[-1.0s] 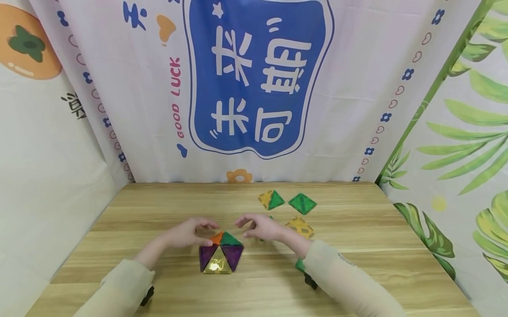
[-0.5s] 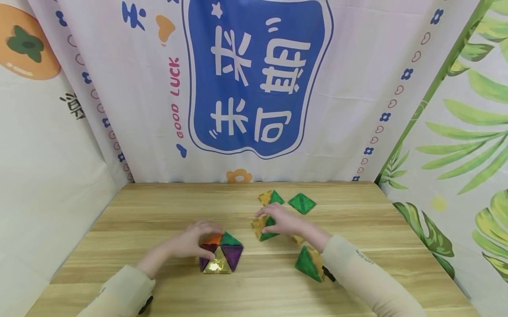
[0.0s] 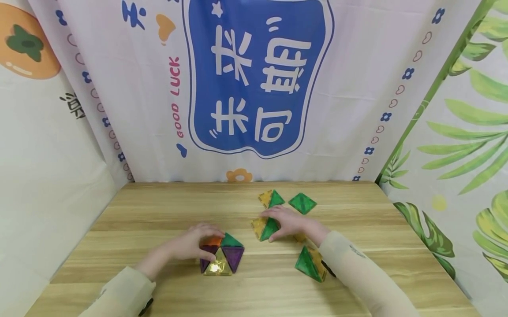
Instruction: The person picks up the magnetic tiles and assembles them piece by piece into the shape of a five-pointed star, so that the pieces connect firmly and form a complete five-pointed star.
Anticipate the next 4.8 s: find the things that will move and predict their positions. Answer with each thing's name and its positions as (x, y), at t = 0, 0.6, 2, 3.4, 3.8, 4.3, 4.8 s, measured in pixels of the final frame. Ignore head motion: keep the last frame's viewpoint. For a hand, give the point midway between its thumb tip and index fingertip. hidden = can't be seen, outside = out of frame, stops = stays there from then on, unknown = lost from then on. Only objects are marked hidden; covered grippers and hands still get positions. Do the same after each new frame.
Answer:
multicolored pentagonal magnetic tile base: (221, 255) (224, 256) (241, 259) stops
yellow-green magnetic tile pyramid: (265, 229) (266, 229) (268, 222) (257, 225) (257, 226) (257, 228) (253, 233)
left hand: (214, 247) (216, 247) (237, 222) (238, 220) (237, 219) (237, 221) (234, 225)
right hand: (257, 227) (257, 228) (260, 222) (257, 218) (257, 214) (257, 216) (253, 221)

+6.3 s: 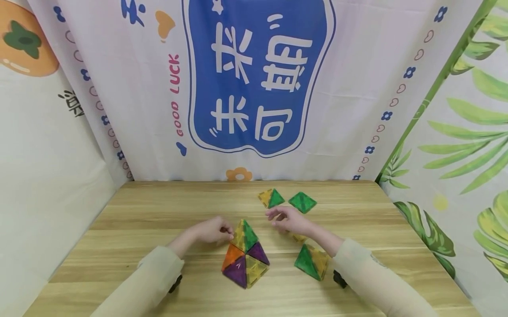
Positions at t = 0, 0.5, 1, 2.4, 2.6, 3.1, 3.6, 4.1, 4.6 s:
multicolored pentagonal magnetic tile base: (245, 264) (245, 264) (251, 261) (253, 262) stops
yellow-green magnetic tile pyramid: (245, 236) (244, 236) (241, 238) (235, 247) (235, 247) (235, 252) stops
yellow magnetic tile pyramid: (299, 233) (299, 233) (300, 230) (293, 226) (292, 226) (291, 226) (288, 224) (279, 212) (262, 213)
left hand: (226, 237) (234, 228) (230, 233) (221, 241) (220, 242) (218, 247) (216, 249) (222, 232) (237, 212)
right hand: (262, 218) (284, 222) (289, 228) (285, 223) (287, 220) (286, 212) (285, 210) (278, 202) (265, 204)

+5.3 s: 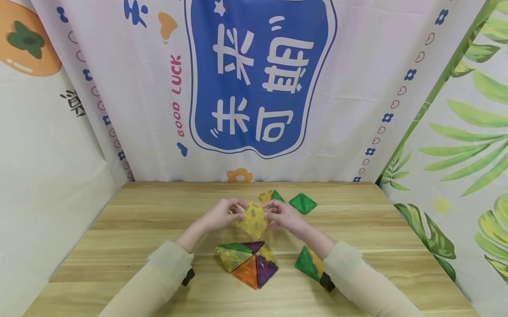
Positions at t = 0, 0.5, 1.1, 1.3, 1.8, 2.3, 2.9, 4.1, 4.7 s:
multicolored pentagonal magnetic tile base: (256, 265) (256, 265) (256, 265) (256, 265) (256, 265) (254, 268) (254, 262) (263, 259) (268, 258)
yellow-green magnetic tile pyramid: (233, 255) (233, 255) (233, 255) (233, 255) (233, 255) (231, 258) (231, 262) (241, 268) (254, 270)
yellow magnetic tile pyramid: (253, 221) (251, 228) (250, 233) (250, 234) (249, 236) (248, 237) (241, 237) (238, 245) (241, 251)
yellow-green magnetic tile pyramid: (310, 262) (310, 262) (310, 262) (310, 262) (310, 262) (310, 262) (311, 263) (306, 245) (284, 231)
left hand: (240, 212) (240, 219) (238, 225) (238, 226) (237, 228) (238, 227) (228, 228) (221, 237) (222, 247)
right hand: (255, 211) (252, 220) (250, 227) (249, 229) (252, 226) (274, 223) (300, 250) (295, 244) (274, 231)

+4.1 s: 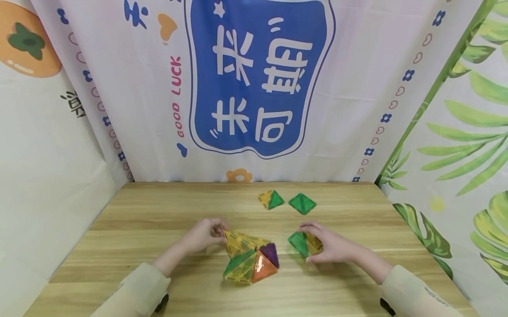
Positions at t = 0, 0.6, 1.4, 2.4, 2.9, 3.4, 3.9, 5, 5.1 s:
yellow-green magnetic tile pyramid: (241, 268) (254, 269) stops
yellow-green magnetic tile pyramid: (305, 245) (284, 231) (262, 224) (259, 224) (259, 227) (259, 228) (259, 230) (255, 231) (254, 231)
left hand: (221, 237) (222, 247) (243, 220) (241, 221) (241, 225) (242, 231) (243, 230) (243, 225) (242, 225)
right hand: (295, 244) (274, 231) (253, 225) (258, 209) (256, 214) (253, 218) (257, 218) (292, 202) (292, 203)

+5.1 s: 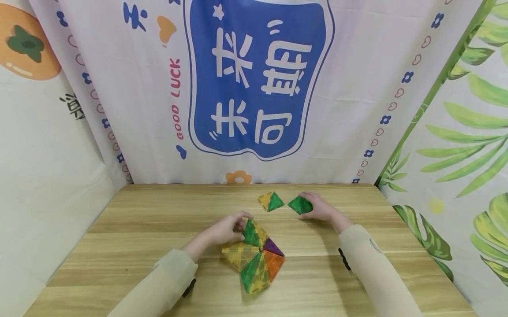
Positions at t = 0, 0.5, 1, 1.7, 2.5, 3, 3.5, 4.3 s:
multicolored pentagonal magnetic tile base: (271, 259) (269, 256) (268, 254) (267, 250) (267, 245) stops
yellow-green magnetic tile pyramid: (255, 274) (258, 274) (259, 274) (265, 273) (277, 266) stops
yellow magnetic tile pyramid: (239, 256) (238, 259) (237, 260) (242, 266) (251, 268) stops
yellow-green magnetic tile pyramid: (254, 233) (251, 235) (247, 235) (243, 241) (242, 249) stops
green magnetic tile pyramid: (301, 205) (301, 206) (303, 209) (301, 210) (290, 214) (277, 218) (265, 220) (260, 220)
left hand: (242, 227) (237, 230) (234, 231) (229, 238) (227, 248) (233, 232) (245, 217) (243, 216)
right hand: (292, 204) (292, 207) (293, 209) (291, 209) (278, 214) (268, 220) (256, 223) (256, 211)

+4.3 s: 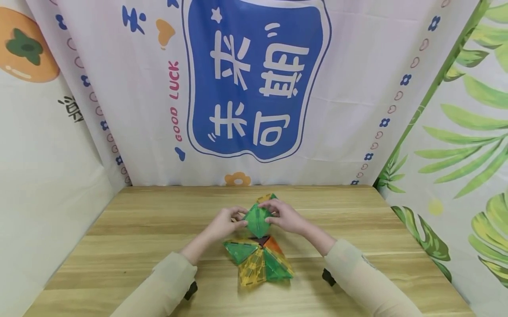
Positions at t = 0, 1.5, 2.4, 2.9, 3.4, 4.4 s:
green magnetic tile pyramid: (258, 221) (256, 228) (255, 230) (255, 230) (255, 230) (249, 233)
yellow-green magnetic tile pyramid: (268, 198) (268, 198) (269, 203) (269, 203) (273, 207) (289, 216)
left hand: (242, 217) (243, 224) (242, 223) (241, 229) (238, 232) (238, 227)
right hand: (254, 213) (253, 218) (264, 208) (267, 209) (272, 212) (285, 215)

